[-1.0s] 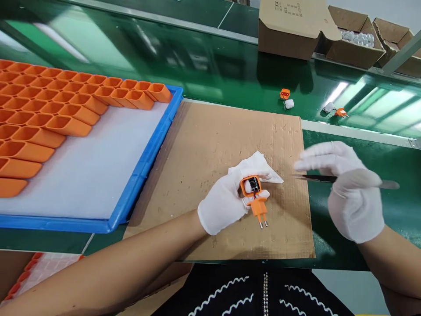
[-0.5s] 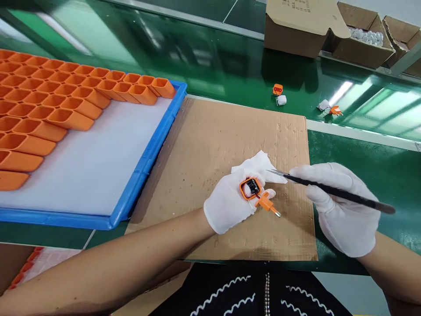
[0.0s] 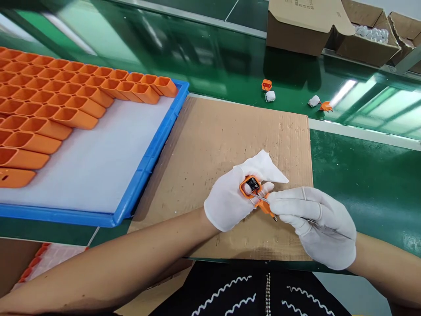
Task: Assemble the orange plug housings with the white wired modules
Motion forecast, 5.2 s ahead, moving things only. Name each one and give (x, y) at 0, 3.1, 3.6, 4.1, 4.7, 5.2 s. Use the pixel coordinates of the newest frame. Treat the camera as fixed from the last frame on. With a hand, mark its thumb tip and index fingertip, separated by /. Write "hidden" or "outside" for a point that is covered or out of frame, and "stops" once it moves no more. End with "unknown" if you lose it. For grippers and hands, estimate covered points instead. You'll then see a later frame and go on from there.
orange plug housing with fitted module and plug cap: (251, 187) (257, 194) (256, 196) (257, 194) (258, 176) (273, 187)
black metal tweezers: (309, 219) (266, 199) (274, 191) (285, 180) (294, 157) (291, 170)
left hand: (261, 189)/(259, 184) (259, 194)/(257, 196) (261, 192)/(257, 194) (263, 195)/(260, 194) (265, 185)/(260, 169) (277, 196)/(279, 173)
right hand: (282, 211)/(271, 208) (292, 207)/(289, 213) unknown

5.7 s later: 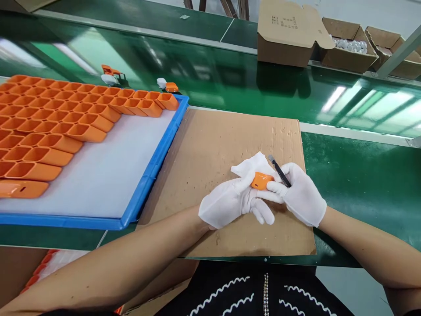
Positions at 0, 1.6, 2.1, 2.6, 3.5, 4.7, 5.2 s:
orange plug housing with fitted module and plug cap: (262, 181) (223, 59) (69, 39) stops
black metal tweezers: (281, 173) (299, 163) (296, 160) (298, 161) (302, 162) (241, 152) (288, 159)
white wired module with orange plug cap: (166, 85) (166, 85) (175, 76) (180, 71) (221, 158) (225, 151) (263, 156)
orange plug housing: hidden hidden hidden hidden hidden (149, 104) (237, 164)
left hand: (263, 168)/(280, 188) (229, 81)/(226, 78) unknown
right hand: (266, 184)/(278, 181) (287, 160)/(281, 155) (286, 160)/(281, 151) (289, 159)/(287, 150) (293, 158)/(286, 147) (219, 160)/(227, 155) (272, 157)/(267, 150)

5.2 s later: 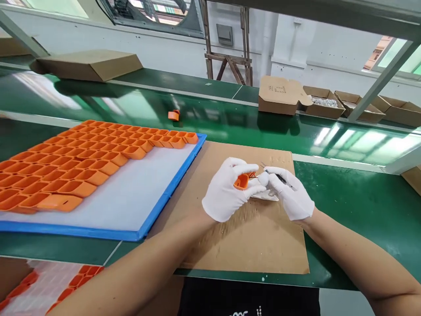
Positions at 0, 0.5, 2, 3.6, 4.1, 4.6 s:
black metal tweezers: (279, 177) (273, 175) (282, 172) hidden (277, 192) (276, 196)
white wired module with orange plug cap: (261, 179) (262, 192) (271, 184) hidden (263, 202) (264, 204)
orange plug housing: (241, 182) (236, 185) (242, 183) (251, 189) (252, 192) (254, 193)
left hand: (262, 184)/(257, 171) (258, 182)/(257, 185) (249, 187)/(253, 167) (258, 197)/(264, 181) (259, 198)/(266, 184) (264, 199)/(269, 184)

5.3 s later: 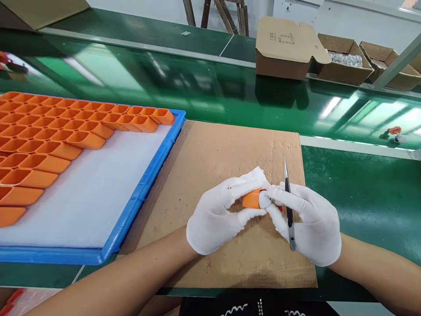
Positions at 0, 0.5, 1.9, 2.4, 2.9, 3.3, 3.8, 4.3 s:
black metal tweezers: (289, 205) (304, 211) (291, 207) (293, 201) (292, 192) (298, 199) (312, 200) (303, 194)
white wired module with orange plug cap: (268, 201) (272, 208) (274, 208) (274, 204) (271, 206) (280, 228) (284, 192) (278, 192)
orange plug housing: (253, 199) (250, 196) (257, 203) (257, 201) (258, 204) (261, 216) (247, 186) (253, 203)
left hand: (263, 210)/(267, 185) (259, 207)/(262, 185) (265, 211)/(275, 190) (268, 213)/(269, 186) (265, 209)/(273, 193) (276, 217)/(285, 202) (255, 191)/(257, 174) (265, 227)/(272, 201)
right hand: (280, 203)/(265, 196) (279, 209)/(269, 202) (284, 207)/(266, 215) (264, 207)/(273, 200) (266, 214)/(274, 190) (267, 216)/(282, 200) (287, 195)/(295, 190) (272, 201)/(290, 191)

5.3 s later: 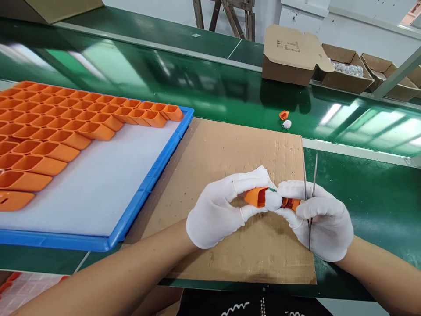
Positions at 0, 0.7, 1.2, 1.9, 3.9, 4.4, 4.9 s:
black metal tweezers: (310, 202) (297, 210) (311, 225) (305, 203) (281, 189) (271, 191) (261, 197)
white wired module with orange plug cap: (279, 201) (274, 204) (279, 214) (287, 230) (261, 192) (261, 197) (258, 200)
orange plug housing: (257, 197) (259, 203) (262, 208) (267, 215) (252, 185) (255, 188) (253, 189)
right hand: (294, 213)/(290, 213) (277, 208)/(274, 219) (279, 208)/(289, 210) (273, 221)/(295, 200) (284, 193)/(268, 169) (283, 202)/(265, 186) (276, 207)/(260, 193)

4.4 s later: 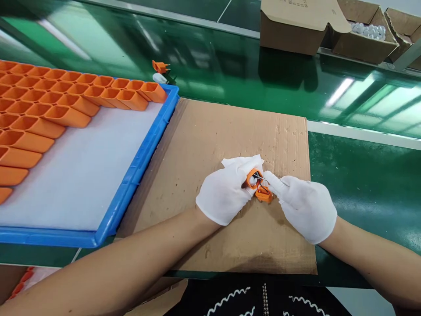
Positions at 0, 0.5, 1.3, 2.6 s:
black metal tweezers: (271, 181) (260, 188) (264, 190) (257, 187)
left hand: (253, 179)/(262, 175) (254, 182)/(260, 176) (255, 181)/(261, 184) (258, 182)/(263, 184)
right hand: (284, 193)/(264, 175) (276, 198)/(260, 183) (285, 202)/(267, 185) (276, 202)/(261, 191)

